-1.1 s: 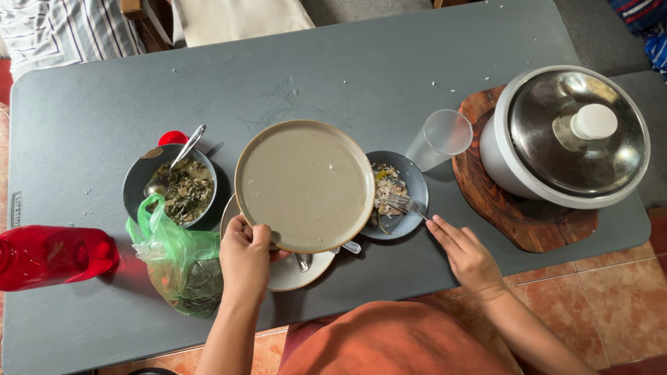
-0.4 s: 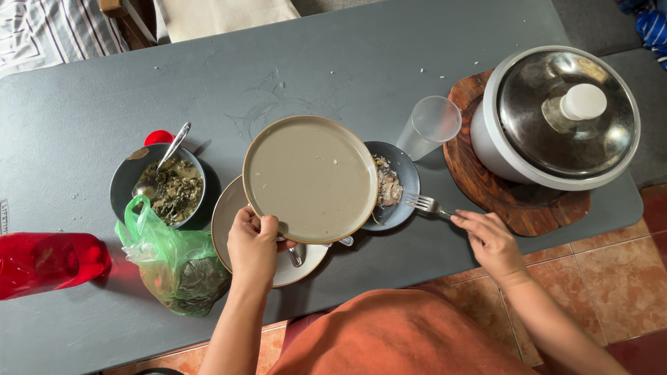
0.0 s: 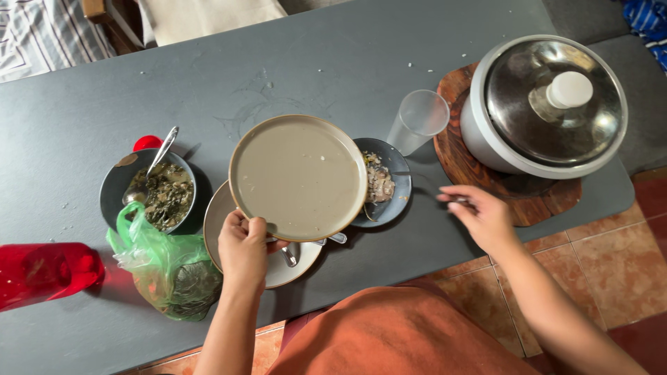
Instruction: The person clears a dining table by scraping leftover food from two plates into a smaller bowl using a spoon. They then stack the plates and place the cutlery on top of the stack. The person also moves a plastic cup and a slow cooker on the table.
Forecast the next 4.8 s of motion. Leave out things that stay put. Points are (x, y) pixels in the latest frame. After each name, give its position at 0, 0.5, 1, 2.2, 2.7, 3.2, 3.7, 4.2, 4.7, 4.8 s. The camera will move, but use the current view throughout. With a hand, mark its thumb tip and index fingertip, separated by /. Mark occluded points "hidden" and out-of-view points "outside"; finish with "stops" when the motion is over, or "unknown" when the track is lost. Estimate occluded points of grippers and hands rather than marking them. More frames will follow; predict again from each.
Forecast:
beige plate with brown rim: (298, 178) (291, 180) (259, 183) (233, 192) (209, 208) (216, 202) (235, 199) (328, 208) (343, 215) (344, 215)
metal fork: (435, 194) (419, 185) (367, 205) (296, 246) stops
metal spoon: (337, 237) (337, 237) (337, 237) (337, 237) (291, 235) (314, 226) (345, 203) (306, 243) (366, 195) (366, 196)
left hand: (259, 215)/(261, 211) (253, 219)/(255, 213) (219, 235)/(227, 228) (201, 246)/(208, 237) (181, 265)/(184, 254) (187, 256)/(190, 244) (206, 246)/(205, 238) (287, 241)/(287, 228) (305, 240)/(302, 224) (306, 239)/(301, 224)
right hand: (453, 206)/(445, 190) (456, 202)/(441, 188) (389, 217)/(374, 202) (335, 203)/(332, 195) (313, 247)/(301, 223) (337, 248)/(331, 230) (378, 232)/(366, 206) (341, 248)/(330, 236) (392, 214)/(385, 205) (393, 214)/(387, 205)

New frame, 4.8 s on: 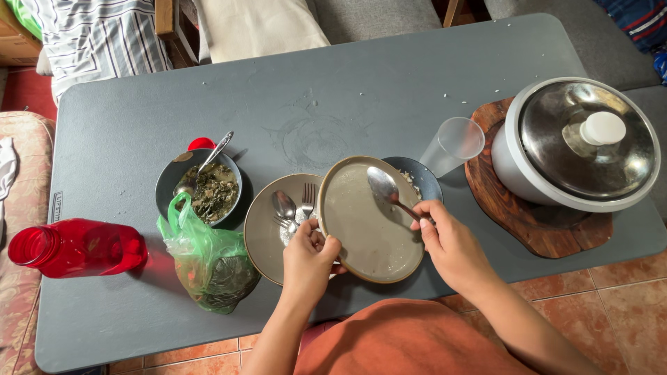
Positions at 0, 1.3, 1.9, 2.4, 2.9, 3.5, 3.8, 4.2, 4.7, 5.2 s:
beige plate with brown rim: (372, 219) (358, 220) (354, 216) (347, 213) (350, 218) (355, 224) (355, 230) (355, 233) (350, 227) (355, 218)
metal spoon: (397, 201) (401, 208) (397, 206) (408, 203) (385, 208) (407, 207) (404, 201) (402, 209) (397, 214) (397, 215)
left hand: (334, 237)/(330, 224) (319, 237)/(315, 225) (317, 233)/(314, 220) (310, 232)/(307, 219) (311, 233)/(309, 221) (311, 232)/(310, 223) (312, 233)/(311, 226) (312, 235)/(311, 229) (320, 233)/(313, 226) (336, 215)/(324, 211)
right hand: (421, 221)/(415, 213) (426, 224)/(421, 214) (424, 223)/(419, 211) (433, 219)/(428, 210) (408, 226)/(402, 212) (425, 223)/(417, 210) (432, 220)/(426, 209) (430, 226)/(422, 216) (425, 233)/(419, 221) (422, 236)/(416, 224)

